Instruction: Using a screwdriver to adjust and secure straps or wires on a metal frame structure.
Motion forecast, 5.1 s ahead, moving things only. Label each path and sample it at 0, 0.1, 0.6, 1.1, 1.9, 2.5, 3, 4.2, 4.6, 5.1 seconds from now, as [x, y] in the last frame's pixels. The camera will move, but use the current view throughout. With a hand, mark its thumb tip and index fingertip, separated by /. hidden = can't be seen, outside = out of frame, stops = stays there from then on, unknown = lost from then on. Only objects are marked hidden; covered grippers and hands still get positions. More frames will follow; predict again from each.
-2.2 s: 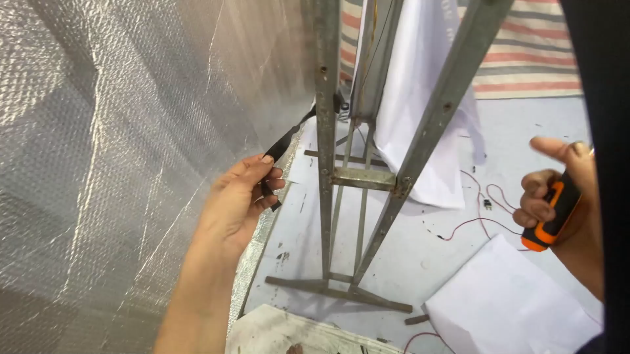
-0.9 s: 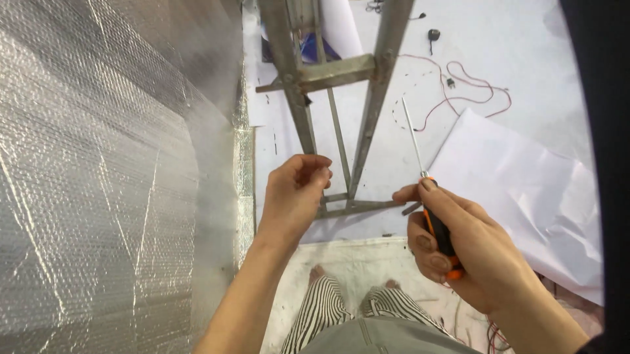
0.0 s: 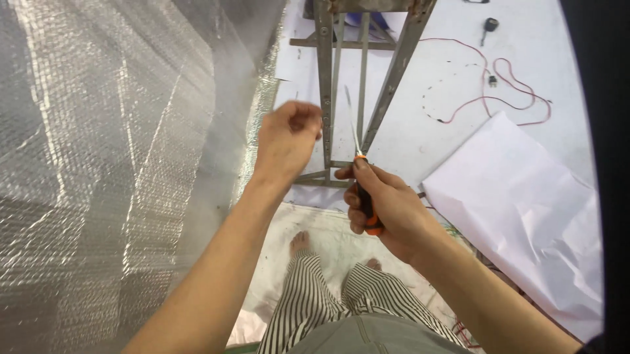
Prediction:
orange and black screwdriver: [361, 167] [349, 156] [306, 117] [306, 114] [307, 119] [310, 120] [315, 118] [311, 103] [316, 100] [303, 105]
grey metal frame stand: [372, 4] [372, 4] [366, 1] outside outside outside outside outside outside outside
left hand: [315, 119]/[320, 115] [313, 87]/[317, 79] [306, 36]/[310, 6] [315, 35]/[321, 7] [318, 31]/[322, 14] [313, 30]/[322, 12] [313, 31]/[324, 13] [307, 27]/[321, 15] [309, 44]/[324, 76] [314, 62]/[323, 86]
right hand: [360, 160]/[339, 176] [349, 147]/[326, 164] [314, 113]/[292, 123] [320, 111]/[292, 116] [315, 113]/[290, 123] [318, 115]/[294, 126] [324, 115]/[297, 125] [324, 98]/[317, 113] [326, 93]/[324, 112] [315, 97]/[303, 119]

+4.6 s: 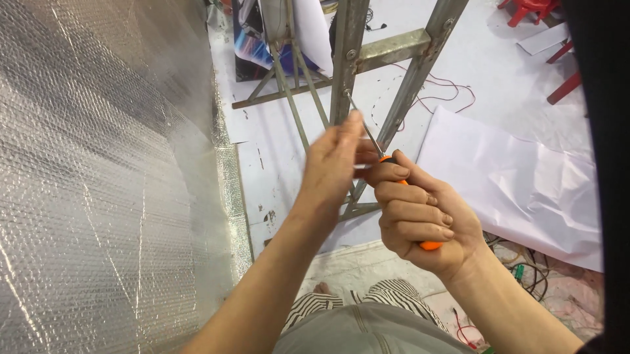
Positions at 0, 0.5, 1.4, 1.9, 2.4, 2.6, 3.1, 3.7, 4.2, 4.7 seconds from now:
orange and black screwdriver: [390, 165] [380, 175] [377, 171] [400, 168] [398, 170] [393, 171] [396, 170] [404, 168] [389, 172] [400, 167]
left hand: [356, 114]/[369, 138] [364, 129]/[374, 148] [333, 74]/[341, 101] [334, 78]/[349, 88] [335, 78]/[346, 95] [335, 77]/[343, 96] [334, 76]/[348, 83] [335, 80]/[342, 95] [338, 77]/[347, 85] [335, 81]/[346, 93]
right hand: [394, 154]/[412, 175] [386, 162]/[391, 189] [380, 155]/[386, 193] [384, 161]/[411, 207] [402, 167]/[390, 197] [396, 165]/[383, 191] [393, 182]/[414, 191] [414, 182]/[398, 179] [383, 180]/[374, 206] [387, 175]/[416, 210]

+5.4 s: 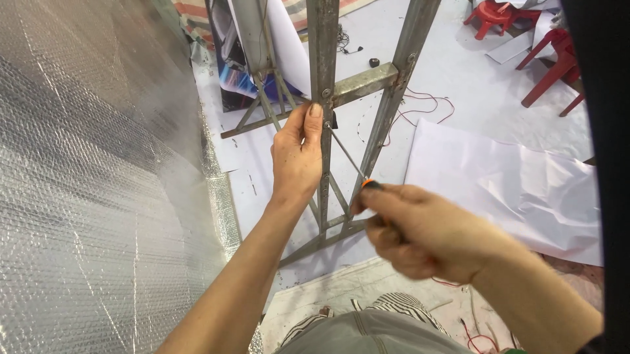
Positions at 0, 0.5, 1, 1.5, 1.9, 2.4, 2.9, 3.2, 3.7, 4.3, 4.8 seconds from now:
orange and black screwdriver: [372, 188] [377, 184] [371, 186] [375, 190] [379, 181] [381, 185] [380, 181] [381, 183] [389, 180] [370, 192] [385, 186]
left hand: [315, 107]/[326, 113] [315, 110]/[326, 126] [316, 106]/[328, 117] [315, 110]/[328, 118] [313, 109]/[327, 115] [314, 111]/[323, 108] [315, 109]/[327, 114] [313, 109]/[328, 117] [316, 111]/[327, 118] [316, 109]/[329, 113] [314, 113]/[322, 111]
right hand: [359, 198]/[357, 217] [365, 199]/[396, 213] [383, 180]/[367, 184] [366, 194]/[386, 214] [373, 187]/[397, 205] [381, 193]/[378, 216] [383, 187]/[352, 178] [386, 193]/[375, 167] [393, 194]/[369, 183] [363, 194]/[368, 212] [369, 172]/[372, 195]

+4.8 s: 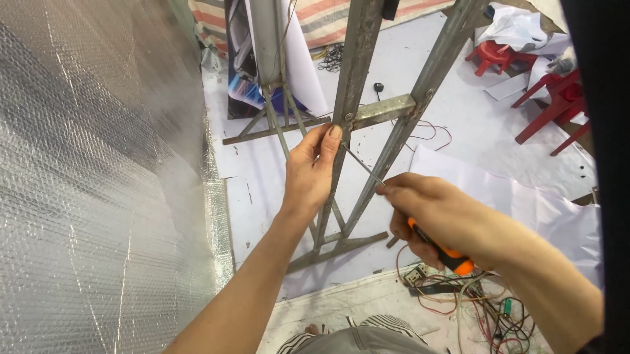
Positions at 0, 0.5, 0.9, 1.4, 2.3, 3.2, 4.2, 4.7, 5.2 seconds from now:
orange and black screwdriver: [398, 205] [404, 194] [386, 202] [383, 211] [391, 204] [384, 209] stops
left hand: [336, 130]/[340, 129] [338, 125]/[344, 124] [337, 138]/[317, 129] [368, 167]/[369, 196] [365, 160]/[383, 176] [357, 160]/[378, 176] [354, 160]/[374, 175] [353, 156]/[374, 170] [350, 156]/[372, 168]
right hand: [384, 190]/[384, 213] [411, 194]/[357, 191] [413, 230]/[403, 230] [372, 218]/[362, 221] [410, 207]/[391, 223] [378, 223]/[395, 249] [385, 222]/[400, 241] [383, 217]/[397, 232] [380, 217]/[397, 234]

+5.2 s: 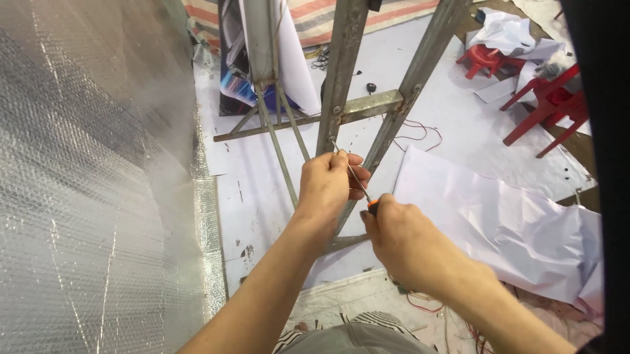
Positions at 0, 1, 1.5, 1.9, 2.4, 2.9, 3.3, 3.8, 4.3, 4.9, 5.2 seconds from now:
orange and black screwdriver: [374, 206] [379, 204] [393, 227] [404, 223] [382, 205] stops
left hand: [339, 153]/[361, 165] [331, 148]/[346, 142] [335, 143]/[343, 144] [332, 145]/[344, 146] [320, 156]/[326, 152] [321, 158]/[319, 136] [322, 159]/[317, 137] stops
right hand: [367, 214]/[384, 231] [373, 210]/[396, 240] [381, 236]/[404, 266] [387, 231]/[392, 263] [383, 199]/[379, 223] [388, 193]/[389, 211] [391, 192]/[393, 212] [388, 193]/[387, 211] stops

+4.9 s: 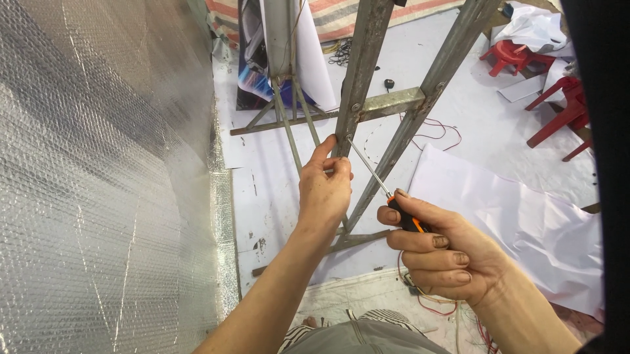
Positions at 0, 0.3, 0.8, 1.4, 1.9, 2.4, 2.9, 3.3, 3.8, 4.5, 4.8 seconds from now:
orange and black screwdriver: [396, 205] [396, 204] [396, 201] [385, 211] [385, 217] [383, 211] [389, 215] [387, 214] [392, 215] [395, 204] [394, 203]
left hand: [338, 162]/[332, 137] [339, 162]/[333, 137] [334, 169]/[334, 139] [325, 171]/[326, 154] [356, 174]/[356, 169] [363, 171]/[386, 183] [368, 172]/[391, 178] [368, 173]/[394, 181] [368, 171]/[391, 179] [364, 157]/[394, 170] [364, 154]/[393, 167]
right hand: [402, 196]/[402, 217] [403, 194]/[402, 215] [400, 192]/[397, 212] [382, 201]/[380, 236] [384, 207]/[393, 237] [383, 200]/[390, 229] [386, 199]/[388, 230] [384, 201]/[383, 236] [382, 200]/[383, 235] [383, 212]/[395, 240] [408, 217]/[395, 237]

